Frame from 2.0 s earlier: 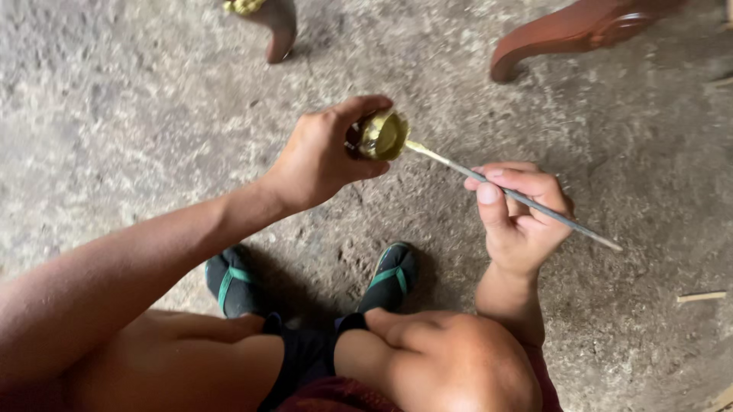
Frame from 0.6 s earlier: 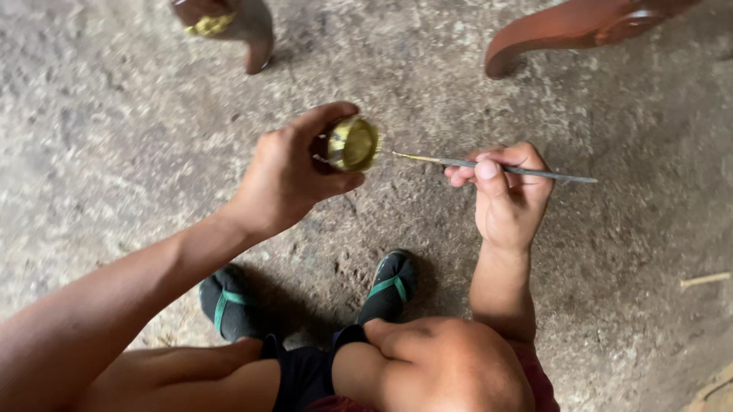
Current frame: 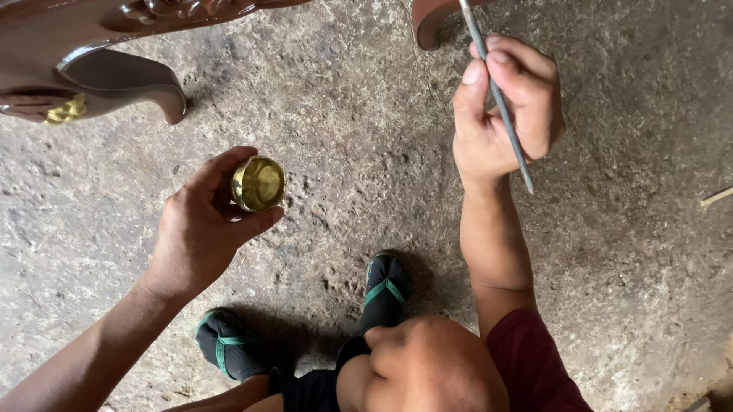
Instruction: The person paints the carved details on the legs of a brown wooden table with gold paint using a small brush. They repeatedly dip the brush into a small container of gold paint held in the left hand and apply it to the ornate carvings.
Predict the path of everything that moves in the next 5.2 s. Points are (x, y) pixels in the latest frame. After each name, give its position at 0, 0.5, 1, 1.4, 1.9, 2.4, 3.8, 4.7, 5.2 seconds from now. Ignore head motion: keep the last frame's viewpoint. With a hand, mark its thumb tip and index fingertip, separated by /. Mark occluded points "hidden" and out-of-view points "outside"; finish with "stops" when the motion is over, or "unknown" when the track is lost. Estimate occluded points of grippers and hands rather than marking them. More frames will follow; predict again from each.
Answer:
small gold paint container: (255, 184) (252, 187) (251, 186) (250, 186) (249, 188) (247, 188) (240, 189) (228, 198) (223, 200)
thin gray paintbrush: (490, 76) (490, 71) (479, 76) (472, 74) (515, 61) (507, 53) (506, 52) (439, 72) (445, 72)
left hand: (273, 214)/(248, 153) (270, 216)/(246, 156) (269, 215)/(245, 155) (268, 216)/(245, 157) (269, 218)/(243, 160) (266, 217)/(240, 158) (260, 218)/(234, 159) (248, 225)/(225, 168) (244, 228)/(221, 169)
right hand: (478, 64)/(496, 58) (477, 48)/(494, 45) (465, 56)/(481, 53) (456, 50)/(477, 51) (505, 47)/(514, 51) (497, 42)/(502, 47) (506, 40)/(507, 42) (434, 75)/(443, 70) (435, 72)/(446, 66)

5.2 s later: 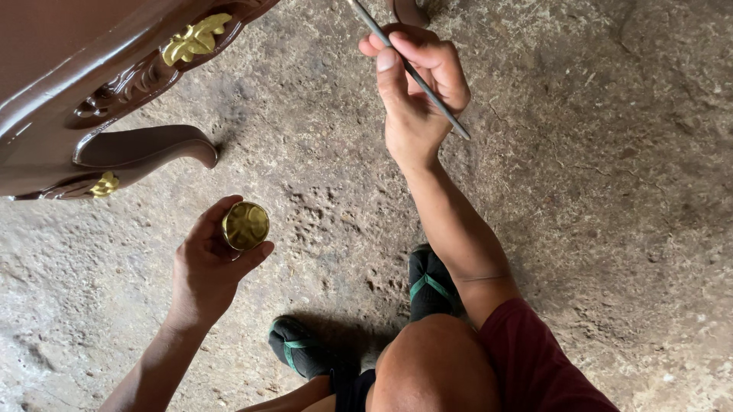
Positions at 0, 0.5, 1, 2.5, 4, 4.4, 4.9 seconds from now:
small gold paint container: (244, 227) (242, 228) (242, 227) (241, 229) (241, 225) (253, 214) (251, 219)
thin gray paintbrush: (393, 51) (393, 55) (420, 38) (421, 27) (400, 87) (332, 237) (302, 235)
left hand: (265, 248)/(238, 201) (264, 249)/(237, 201) (262, 249)/(237, 202) (262, 251)/(235, 205) (262, 247)/(234, 198) (274, 233)/(238, 185) (272, 236)/(232, 189)
right hand: (383, 55)/(391, 44) (379, 58)/(387, 51) (417, 33)/(410, 36) (414, 20)/(411, 12) (406, 93)/(409, 80) (311, 239)/(319, 222) (280, 228)/(275, 222)

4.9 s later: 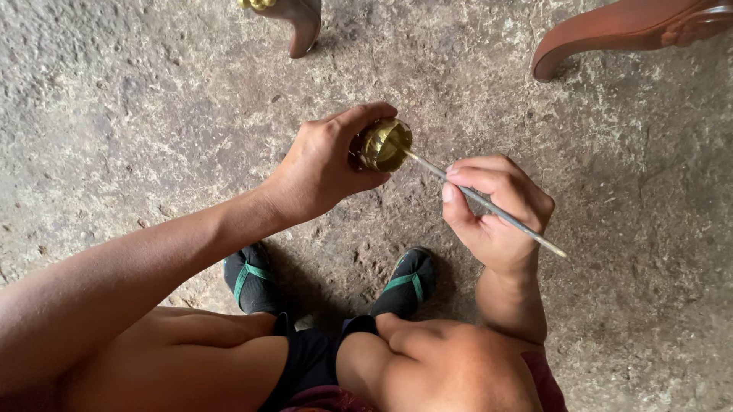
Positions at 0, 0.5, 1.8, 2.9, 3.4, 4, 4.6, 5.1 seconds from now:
small gold paint container: (383, 145) (381, 145) (383, 137) (368, 144) (364, 142) (362, 140) stops
thin gray paintbrush: (476, 197) (501, 172) (522, 161) (664, 130) (657, 133) (651, 131) (643, 130) (636, 130)
left hand: (386, 173)/(393, 107) (387, 172)/(391, 108) (389, 172)/(392, 102) (375, 178)/(375, 114) (371, 176)/(369, 113) (368, 176)/(367, 115) stops
right hand: (446, 177)/(459, 171) (474, 168)/(487, 160) (511, 160)/(515, 154) (662, 119)/(673, 118) (656, 110)/(670, 111) (653, 108)/(670, 106) (642, 106)/(656, 105) (637, 100)/(648, 106)

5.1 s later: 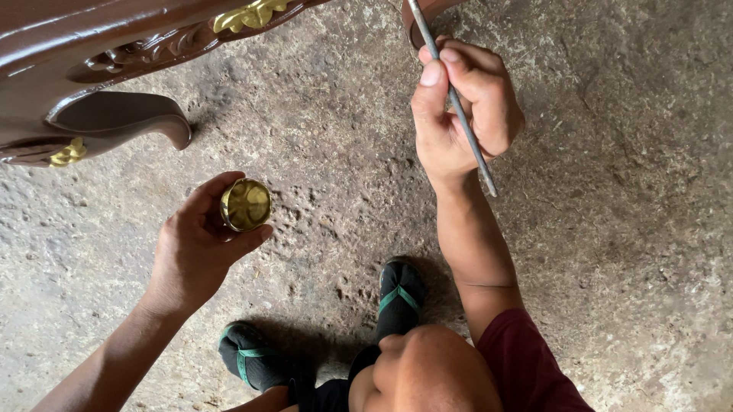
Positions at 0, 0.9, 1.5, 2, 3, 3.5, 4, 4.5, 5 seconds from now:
small gold paint container: (244, 206) (241, 207) (237, 207) (232, 209) (229, 211) (229, 212) (228, 214) stops
thin gray paintbrush: (450, 89) (446, 90) (432, 91) (424, 91) (469, 77) (461, 39) (467, 42) (464, 39) (461, 55)
left hand: (264, 233)/(239, 178) (261, 232)/(234, 179) (257, 233)/(230, 179) (254, 234)/(225, 180) (251, 237)/(222, 183) (251, 238)/(224, 183) (250, 238)/(221, 183) (247, 241)/(221, 186) (246, 243)/(218, 189)
right hand: (431, 61)/(445, 62) (432, 79)/(447, 74) (416, 76)/(433, 69) (408, 77)/(426, 71) (455, 72)/(469, 63) (465, 51)/(472, 34) (473, 55)/(477, 38) (469, 56)/(473, 39) (464, 69)/(473, 52)

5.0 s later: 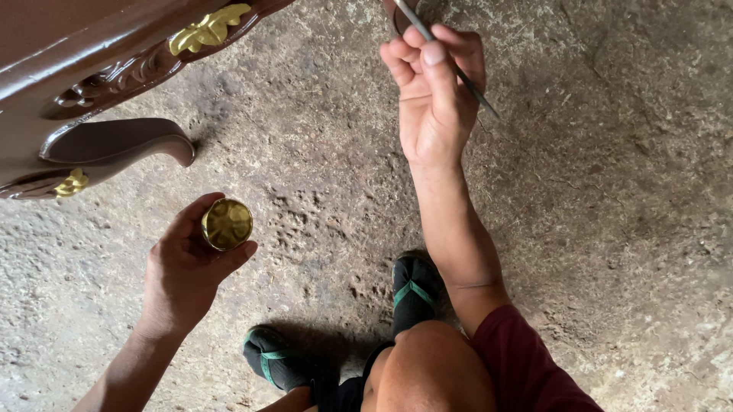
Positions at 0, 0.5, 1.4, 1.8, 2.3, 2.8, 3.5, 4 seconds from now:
small gold paint container: (226, 224) (229, 227) (226, 228) (231, 226) (241, 201) (237, 200) (238, 201) (230, 196)
thin gray paintbrush: (427, 37) (416, 46) (419, 38) (427, 82) (535, 89) (425, 20) (424, 12) (383, 148)
left hand: (248, 249)/(219, 200) (251, 249)/(223, 200) (248, 249)/(219, 200) (255, 247)/(225, 198) (262, 228)/(228, 172) (259, 227)/(226, 174) (260, 225)/(228, 173) (256, 220)/(214, 169)
right hand: (433, 51)/(439, 32) (408, 55)/(421, 40) (418, 46)/(419, 31) (436, 93)/(438, 77) (519, 93)/(544, 72) (417, 23)/(423, 4) (410, 12)/outside (358, 159)/(382, 124)

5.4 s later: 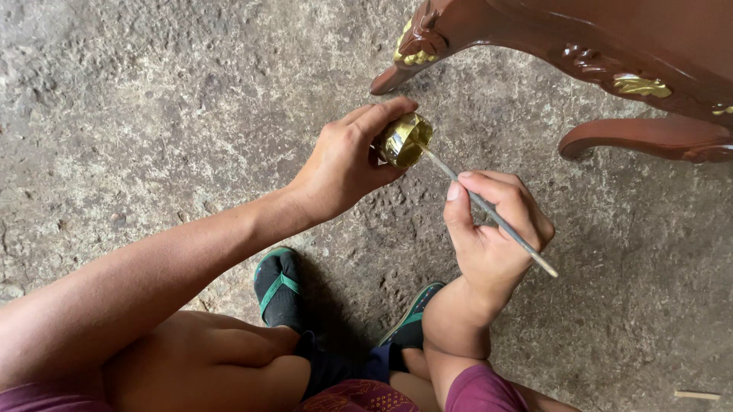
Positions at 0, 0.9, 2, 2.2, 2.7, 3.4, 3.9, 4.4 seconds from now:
small gold paint container: (403, 140) (401, 135) (390, 152) (388, 154) (385, 155) stops
thin gray paintbrush: (481, 203) (518, 195) (535, 144) (535, 144) (532, 141) (542, 149) (544, 150) (535, 148)
left hand: (403, 166)/(410, 103) (406, 168)/(409, 99) (399, 182)/(399, 121) (397, 184)/(395, 123) (394, 186)/(392, 124) stops
right hand: (456, 181)/(471, 178) (500, 185)/(510, 182) (527, 150)/(538, 156) (527, 147)/(538, 152) (524, 146)/(537, 152) (543, 155)/(539, 165) (543, 150)/(540, 158) (534, 150)/(535, 158)

